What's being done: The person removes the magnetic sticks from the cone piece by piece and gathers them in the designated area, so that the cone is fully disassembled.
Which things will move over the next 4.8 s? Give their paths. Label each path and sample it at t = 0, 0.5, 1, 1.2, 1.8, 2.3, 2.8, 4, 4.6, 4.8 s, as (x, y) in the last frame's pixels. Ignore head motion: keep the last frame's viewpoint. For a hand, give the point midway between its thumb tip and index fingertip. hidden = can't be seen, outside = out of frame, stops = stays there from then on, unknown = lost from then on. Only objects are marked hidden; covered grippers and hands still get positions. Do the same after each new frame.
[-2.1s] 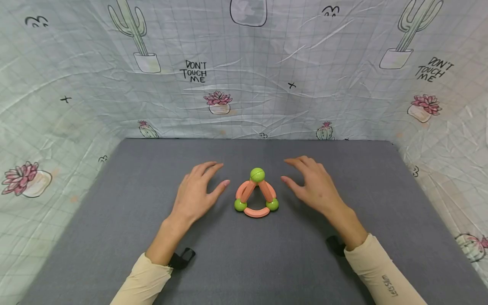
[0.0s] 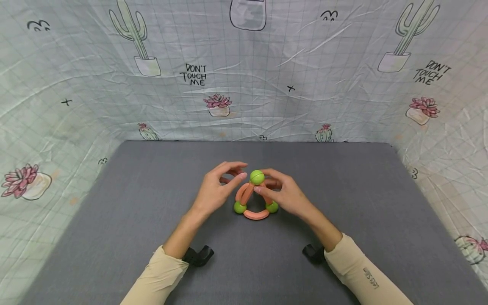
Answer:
green magnetic ball: (257, 177) (257, 177) (257, 177) (257, 177) (257, 177) (257, 177) (255, 177) (231, 170) (218, 168) (214, 169)
left hand: (245, 171) (250, 173) (254, 177) (256, 177) (258, 179) (259, 179) (257, 178) (232, 169) (219, 168) (215, 168)

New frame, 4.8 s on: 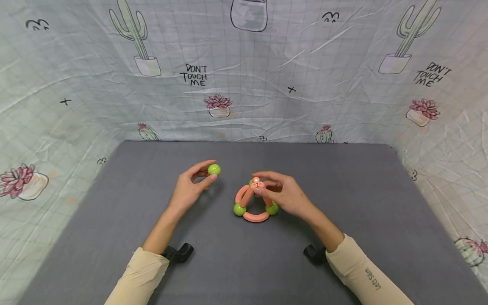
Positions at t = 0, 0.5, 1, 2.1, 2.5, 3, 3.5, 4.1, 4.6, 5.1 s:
green magnetic ball: (214, 170) (205, 171) (195, 173) (190, 174) stops
straight orange magnetic stick: (248, 195) (248, 195) (248, 195) (248, 195) (248, 195) (248, 195) (248, 195) (247, 194) (245, 192) (228, 199)
left hand: (215, 169) (204, 172) (193, 173) (186, 173) (190, 172) (212, 176) (242, 186) (249, 190) (247, 190) (231, 195)

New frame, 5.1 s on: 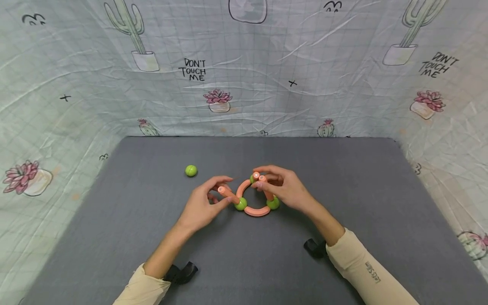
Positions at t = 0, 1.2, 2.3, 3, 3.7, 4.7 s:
straight orange magnetic stick: (229, 194) (221, 209) (206, 205) stops
straight orange magnetic stick: (267, 191) (268, 191) (271, 188) (284, 190) (289, 193) (289, 194)
straight orange magnetic stick: (256, 176) (258, 176) (258, 177) (258, 177) (258, 179) (260, 194)
left hand: (232, 190) (224, 200) (256, 174) (257, 175) (257, 178) (257, 198)
right hand: (254, 178) (255, 178) (260, 178) (284, 187) (291, 192) (291, 194)

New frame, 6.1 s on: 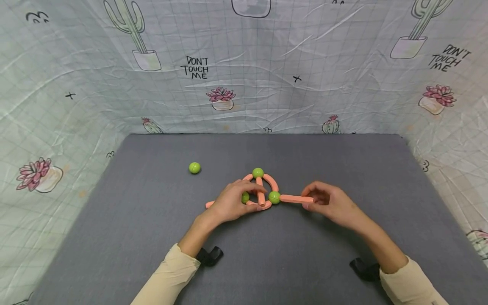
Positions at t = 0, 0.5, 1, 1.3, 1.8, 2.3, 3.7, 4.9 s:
straight orange magnetic stick: (260, 191) (261, 191) (261, 191) (260, 190) (261, 190) (260, 190) (255, 186) (238, 174)
left hand: (263, 202) (263, 202) (263, 201) (263, 201) (263, 201) (263, 201) (258, 191) (233, 173)
right hand: (301, 203) (300, 209) (299, 206) (294, 197) (282, 185) (269, 179) (253, 178) (255, 177)

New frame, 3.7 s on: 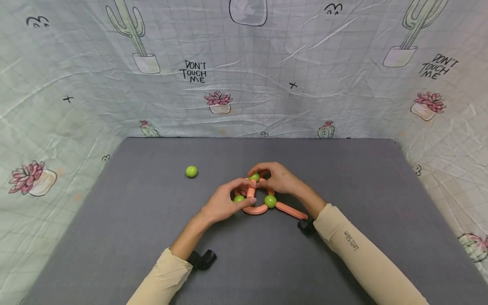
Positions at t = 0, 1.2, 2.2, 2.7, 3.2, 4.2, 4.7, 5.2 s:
straight orange magnetic stick: (252, 190) (234, 177) (205, 183) (196, 185) (193, 186) stops
left hand: (254, 194) (230, 177) (198, 183) (188, 185) (185, 187) (181, 186) (183, 182) (208, 196)
right hand: (249, 181) (251, 181) (253, 181) (254, 179) (254, 179) (256, 174) (254, 174) (243, 193)

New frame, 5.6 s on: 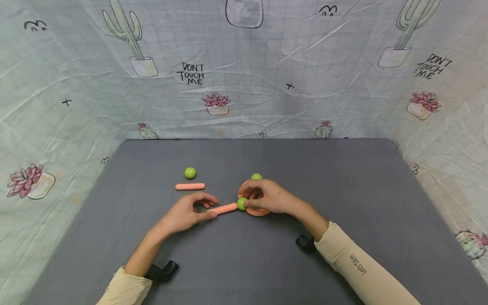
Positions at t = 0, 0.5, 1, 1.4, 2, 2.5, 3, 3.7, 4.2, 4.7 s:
straight orange magnetic stick: (222, 209) (222, 210) (221, 208) (220, 206) (218, 206) (208, 203) (191, 201) (190, 201) (195, 201) (195, 201)
left hand: (215, 209) (216, 214) (215, 212) (213, 209) (210, 207) (201, 205) (184, 202) (180, 201) (182, 193) (208, 190)
right hand: (240, 202) (239, 205) (239, 206) (238, 206) (239, 206) (238, 205) (239, 205) (239, 204) (254, 187) (275, 185)

